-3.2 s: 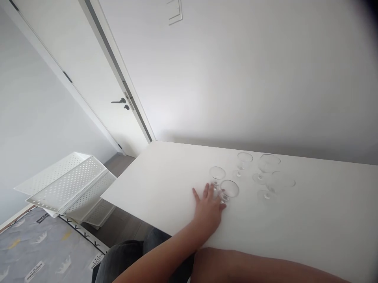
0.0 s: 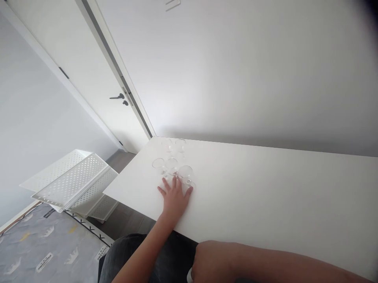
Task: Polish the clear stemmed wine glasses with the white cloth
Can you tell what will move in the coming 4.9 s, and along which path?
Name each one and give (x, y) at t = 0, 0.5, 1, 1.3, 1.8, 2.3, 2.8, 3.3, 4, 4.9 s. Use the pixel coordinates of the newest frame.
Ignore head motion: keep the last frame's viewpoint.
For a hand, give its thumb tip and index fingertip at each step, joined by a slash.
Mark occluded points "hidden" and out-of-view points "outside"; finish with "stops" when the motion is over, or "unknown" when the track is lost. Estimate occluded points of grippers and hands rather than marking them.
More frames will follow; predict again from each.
clear stemmed wine glass: (160, 167) (147, 165) stops
clear stemmed wine glass: (172, 166) (159, 164) (162, 164) stops
clear stemmed wine glass: (186, 175) (172, 170) (174, 169) (173, 169) (183, 167) (211, 155) (216, 157) (218, 156) (220, 164) (221, 162)
white cloth: (190, 276) (191, 275) (191, 275) (194, 243) (218, 168) (233, 166) (234, 162) (232, 160) (220, 163) (224, 162)
left hand: (190, 187)/(180, 178) (180, 179)/(168, 174) (182, 180)/(171, 174) (177, 182)/(171, 179) (184, 172)/(182, 163) (215, 161)/(209, 148) (215, 162)/(212, 148) (214, 161)/(211, 151) (219, 173)/(217, 161) (218, 168)/(215, 158)
right hand: outside outside outside (205, 254)/(190, 237) (221, 173)/(219, 170) (245, 157)/(246, 159) (247, 153)/(245, 152) (240, 153)/(240, 158) (220, 170)/(221, 153) (223, 160)/(228, 162)

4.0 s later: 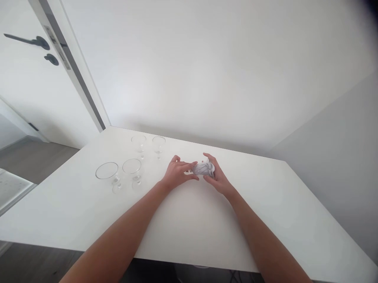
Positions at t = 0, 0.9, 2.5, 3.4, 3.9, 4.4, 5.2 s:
clear stemmed wine glass: (201, 168) (201, 165) (207, 171) (202, 165) (195, 164) (192, 152) (201, 161)
white cloth: (204, 168) (207, 166) (210, 172) hidden hidden (203, 160) (204, 160)
left hand: (200, 177)/(198, 165) (198, 172)/(195, 161) (203, 181)/(202, 167) (202, 177)/(199, 162) (199, 171)/(197, 160) (190, 160)/(188, 169) (195, 167)/(189, 178)
right hand: (205, 175)/(204, 157) (208, 164)/(210, 166) (217, 159)/(213, 163) unknown

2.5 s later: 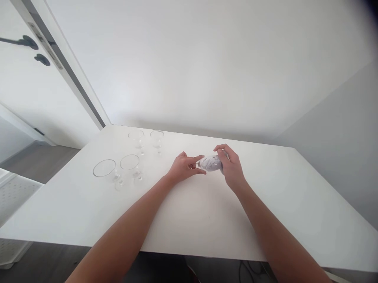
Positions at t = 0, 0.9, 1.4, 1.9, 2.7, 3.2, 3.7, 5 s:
clear stemmed wine glass: (210, 164) (203, 157) (196, 157) (192, 144) (202, 153) (208, 157) (194, 147) (184, 151)
white cloth: (212, 164) hidden hidden (204, 152) (204, 152) (211, 155) (194, 156) (202, 156)
left hand: (206, 174)/(204, 159) (204, 169)/(200, 154) (201, 164)/(198, 152) (191, 153)/(189, 163) (196, 159)/(191, 172) (200, 166)/(195, 174) (192, 152)/(184, 156) (192, 159)/(182, 144)

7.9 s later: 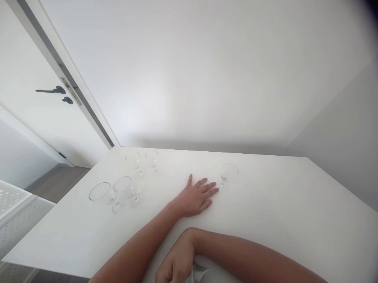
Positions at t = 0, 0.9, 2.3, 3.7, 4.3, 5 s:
clear stemmed wine glass: (152, 160) (152, 160) (180, 175) (181, 174) (200, 175) (195, 177)
white cloth: (202, 273) (192, 268) (193, 177) (188, 180) (206, 179) (197, 176)
left hand: (212, 202)/(221, 190) (163, 165)/(153, 165) (184, 175)/(185, 168) (183, 174)/(188, 168) (193, 180)/(193, 177) (189, 184)/(187, 195)
right hand: outside outside (190, 184)/(200, 165) (188, 188)/(188, 169) (199, 180)/(201, 175) (213, 170)/(200, 160)

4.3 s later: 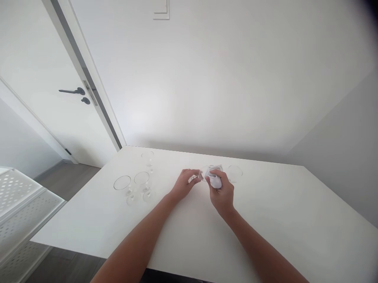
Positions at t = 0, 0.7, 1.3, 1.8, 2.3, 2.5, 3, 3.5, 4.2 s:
clear stemmed wine glass: (209, 175) (209, 175) (210, 178) (214, 179) (205, 167) (206, 166) (192, 170) (181, 165) (185, 165)
white cloth: (214, 178) (206, 175) (210, 173) (213, 183) (204, 179) (202, 181) (194, 188) (205, 183) (202, 183)
left hand: (201, 179)/(201, 177) (200, 181)/(197, 191) (204, 186)/(198, 193) (204, 188)/(198, 197) (201, 178)/(201, 186) (202, 178)/(199, 175) (194, 170)/(195, 163) (176, 164)/(179, 155) (184, 172)/(180, 157)
right hand: (209, 178)/(210, 174) (222, 170)/(209, 161) (207, 178)/(202, 171) (219, 172)/(207, 171) (201, 177)/(202, 168) (200, 178)/(201, 169) (194, 182)/(194, 175) (206, 178)/(209, 182) (207, 173)/(203, 173)

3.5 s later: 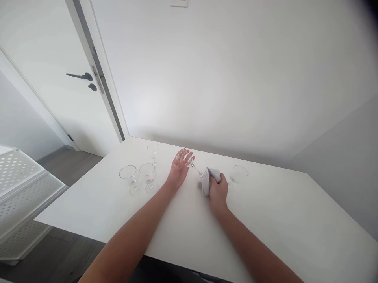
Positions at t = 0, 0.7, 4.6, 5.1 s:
clear stemmed wine glass: (185, 160) (190, 161) (233, 170) (233, 170)
left hand: (182, 158)/(185, 150) (189, 167)/(186, 152) (254, 209)/(246, 189) (255, 209)/(248, 189)
right hand: (210, 175)/(212, 179) (212, 170)/(208, 169) unknown

